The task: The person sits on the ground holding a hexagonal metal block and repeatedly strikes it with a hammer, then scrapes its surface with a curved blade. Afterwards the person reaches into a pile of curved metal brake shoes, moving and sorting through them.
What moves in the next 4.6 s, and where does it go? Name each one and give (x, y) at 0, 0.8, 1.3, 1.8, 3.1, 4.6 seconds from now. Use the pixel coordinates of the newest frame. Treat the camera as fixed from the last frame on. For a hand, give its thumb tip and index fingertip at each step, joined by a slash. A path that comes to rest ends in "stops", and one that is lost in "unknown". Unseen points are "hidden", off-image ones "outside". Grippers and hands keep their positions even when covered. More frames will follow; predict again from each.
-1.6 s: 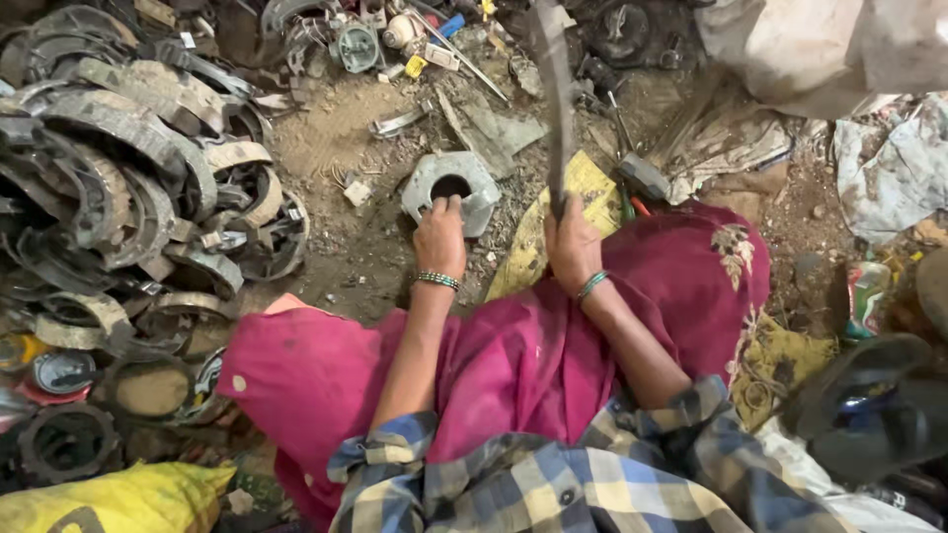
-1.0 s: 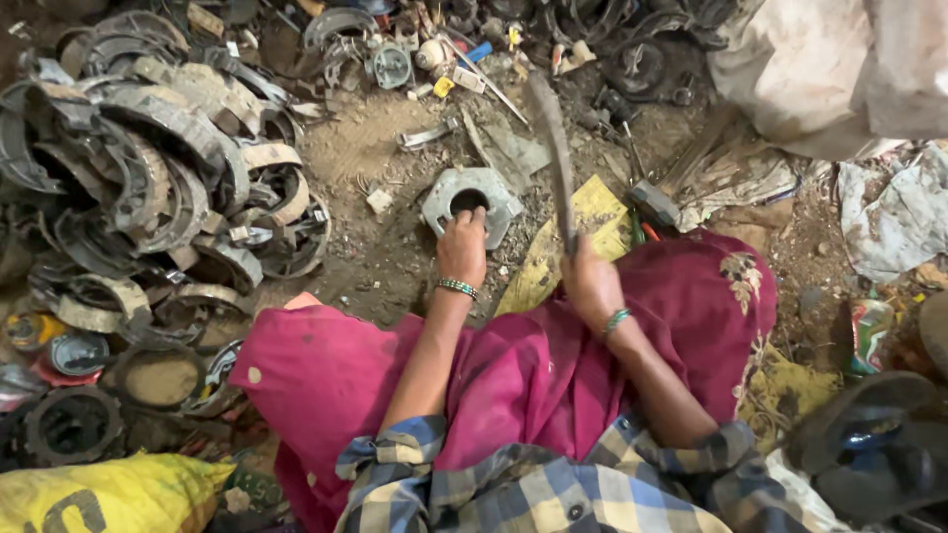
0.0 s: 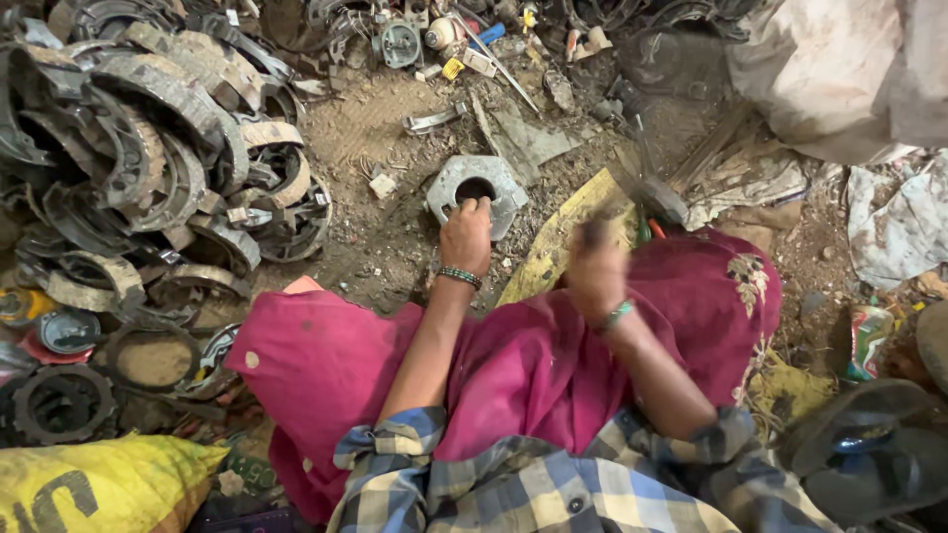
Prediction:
curved metal blade: (630, 155) (532, 180) (540, 194) (512, 193) (495, 190) (513, 189)
curved metal brake shoe: (474, 203) (476, 207) (479, 210) (471, 198) (466, 215) (452, 191)
left hand: (482, 216)/(483, 202) (482, 216)/(484, 211) (478, 232)/(470, 191) (487, 203)/(466, 178) (481, 221)/(466, 190) (444, 186)/(442, 181)
right hand: (579, 235)/(590, 228) (554, 255)/(565, 237) (533, 252)/(544, 251) (501, 254)/(516, 248) (479, 255)/(497, 247) (496, 225)/(501, 233)

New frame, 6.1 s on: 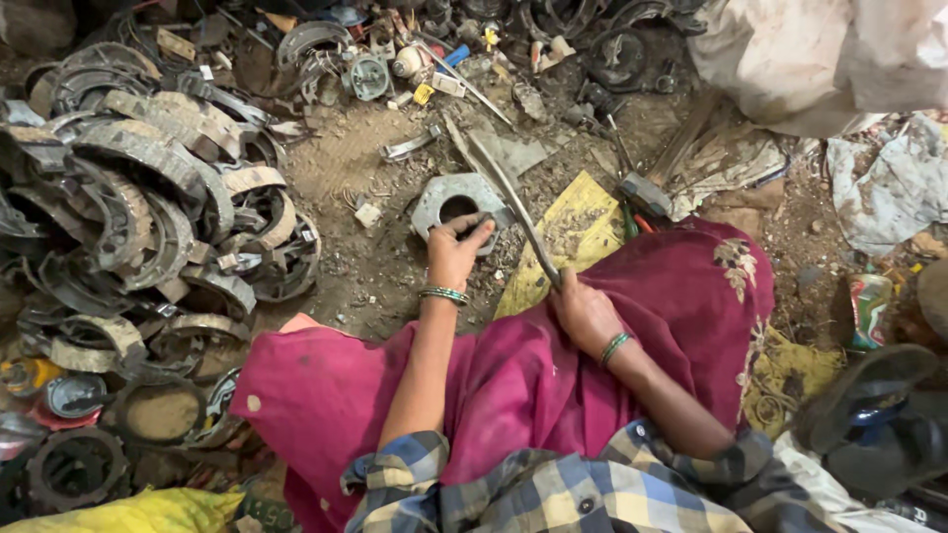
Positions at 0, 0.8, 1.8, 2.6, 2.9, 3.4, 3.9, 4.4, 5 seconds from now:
curved metal blade: (514, 203) (559, 169) (513, 194) (513, 189) (823, 202) (671, 142) (546, 168) (505, 201) (510, 198)
left hand: (492, 222)/(490, 214) (486, 217)/(483, 209) (470, 211)/(467, 206) (475, 216)/(472, 210) (483, 216)/(480, 211) (482, 219)/(478, 213) stops
right hand: (553, 287)/(566, 270) (575, 273)/(589, 260) (564, 273)/(579, 265) (549, 280)/(560, 265) (625, 243)/(640, 233) (614, 252)/(629, 240) (561, 276)/(573, 255) (551, 275)/(560, 264) (539, 276)/(552, 267)

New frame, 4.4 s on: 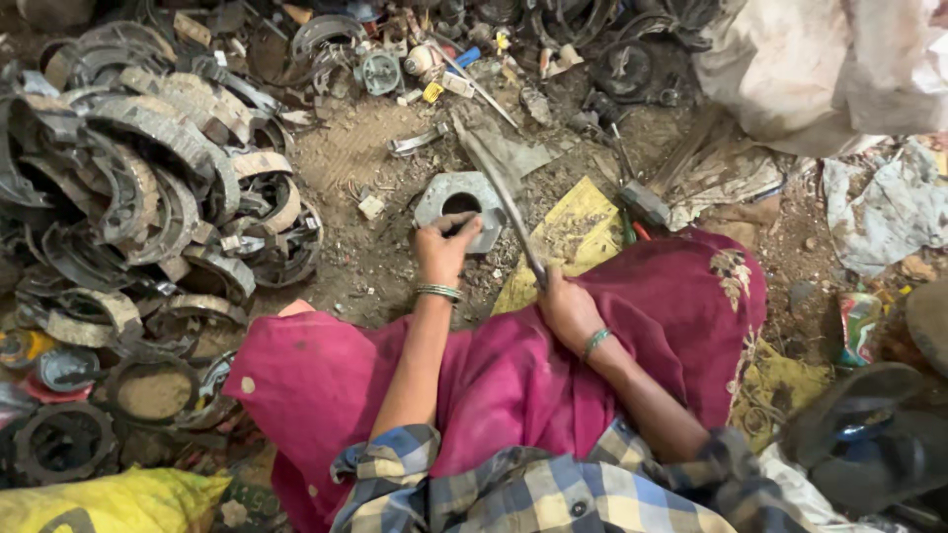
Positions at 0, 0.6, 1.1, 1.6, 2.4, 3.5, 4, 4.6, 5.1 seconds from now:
curved metal blade: (507, 203) (512, 201) (712, 206) (818, 203) (641, 181) (820, 180) (625, 134) (588, 141) (512, 185)
right hand: (549, 279)/(558, 269) (537, 279)/(550, 271) (592, 250)/(606, 245) (676, 235)/(684, 227) (588, 262)/(600, 257) (672, 227)/(682, 217) (596, 244)/(608, 234) (576, 253)/(590, 243) (538, 268)/(548, 255)

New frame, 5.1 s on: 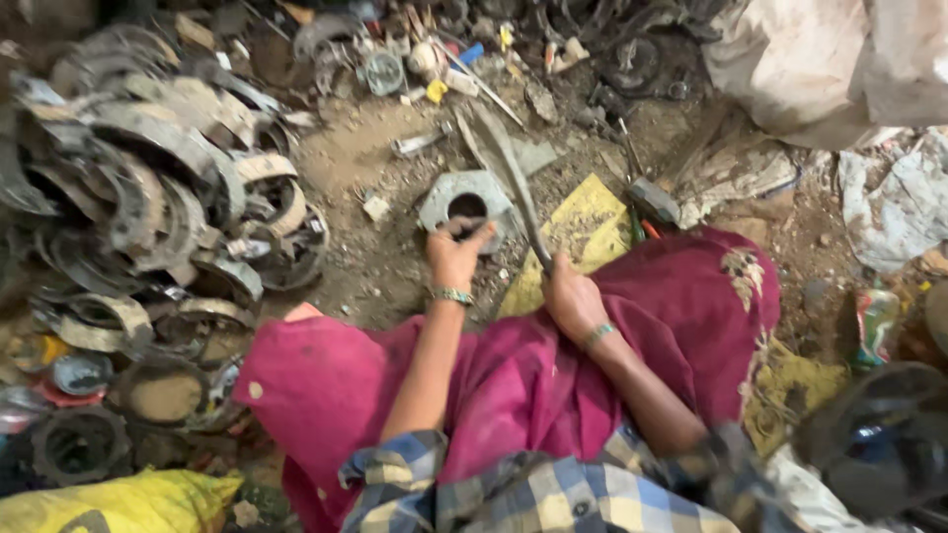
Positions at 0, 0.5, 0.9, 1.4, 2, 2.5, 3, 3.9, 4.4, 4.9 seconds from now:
curved metal blade: (518, 182) (706, 166) (754, 120) (569, 164) (533, 182) (538, 174) (803, 194) (522, 174) (492, 184) (658, 133)
left hand: (491, 226)/(483, 226) (492, 221)/(485, 222) (491, 224)/(484, 222) (477, 220)/(472, 219) (466, 223)/(460, 223) (468, 223)/(465, 222) (470, 225)/(468, 225) (464, 223)/(460, 222) stops
right hand: (545, 265)/(556, 252) (599, 248)/(606, 244) (640, 224)/(654, 209) (573, 259)/(587, 245) (544, 270)/(558, 259) (558, 268)/(568, 260) (615, 239)/(623, 231) (533, 261)/(548, 253) (536, 258)/(548, 250) (575, 235)/(592, 231)

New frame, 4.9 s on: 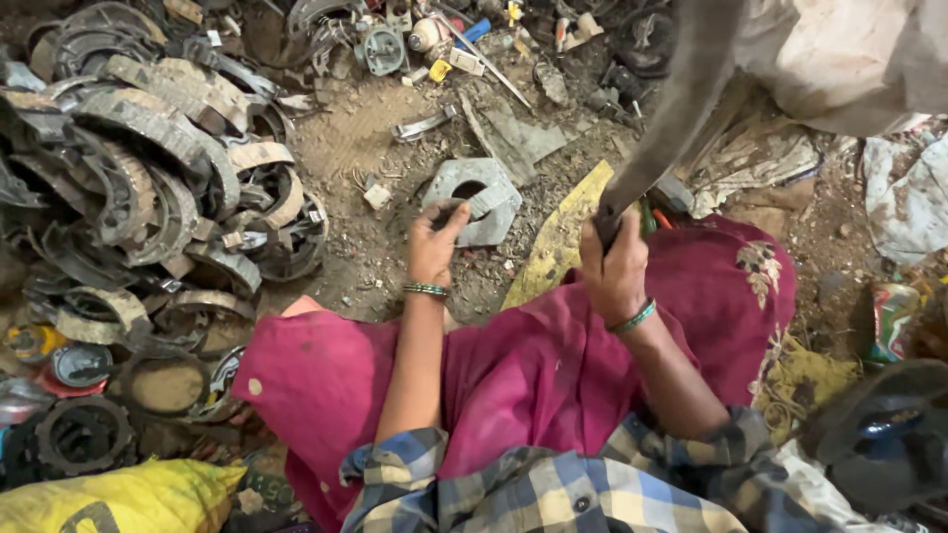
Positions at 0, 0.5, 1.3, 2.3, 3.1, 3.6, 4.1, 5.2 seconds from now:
curved metal blade: (674, 118) (524, 174) (604, 196) (582, 204) (588, 203) (588, 221) stops
curved metal brake shoe: (471, 206) (462, 215) (513, 272) (361, 160) (151, 176) hidden hidden hidden
left hand: (464, 209)/(464, 208) (470, 220)/(461, 211) (503, 262)/(505, 260) (358, 165)/(341, 149) (288, 192)/(205, 156) (322, 245)/(297, 251) (329, 229)/(311, 231) (356, 286)/(343, 257)
right hand: (583, 226)/(600, 221) (540, 265)/(553, 254) (574, 223)/(575, 229) (563, 213)/(566, 196) (533, 240)/(535, 224) (507, 263)/(510, 252) (507, 285)/(512, 277) (902, 75)/outside

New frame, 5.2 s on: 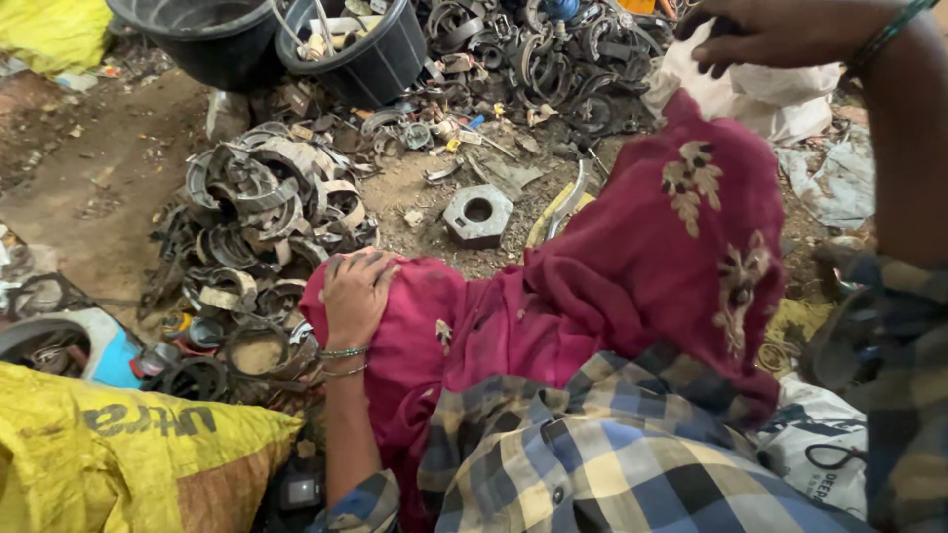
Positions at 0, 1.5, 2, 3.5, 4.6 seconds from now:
left hand: (397, 268)/(389, 255) (415, 332)/(401, 288) (394, 288)/(391, 275) (465, 285)/(466, 263) (385, 447)/(363, 444)
right hand: (697, 58)/(687, 29) (645, 206)/(637, 202) (656, 209)/(655, 205) (694, 259)/(667, 245) (660, 311)/(635, 308)

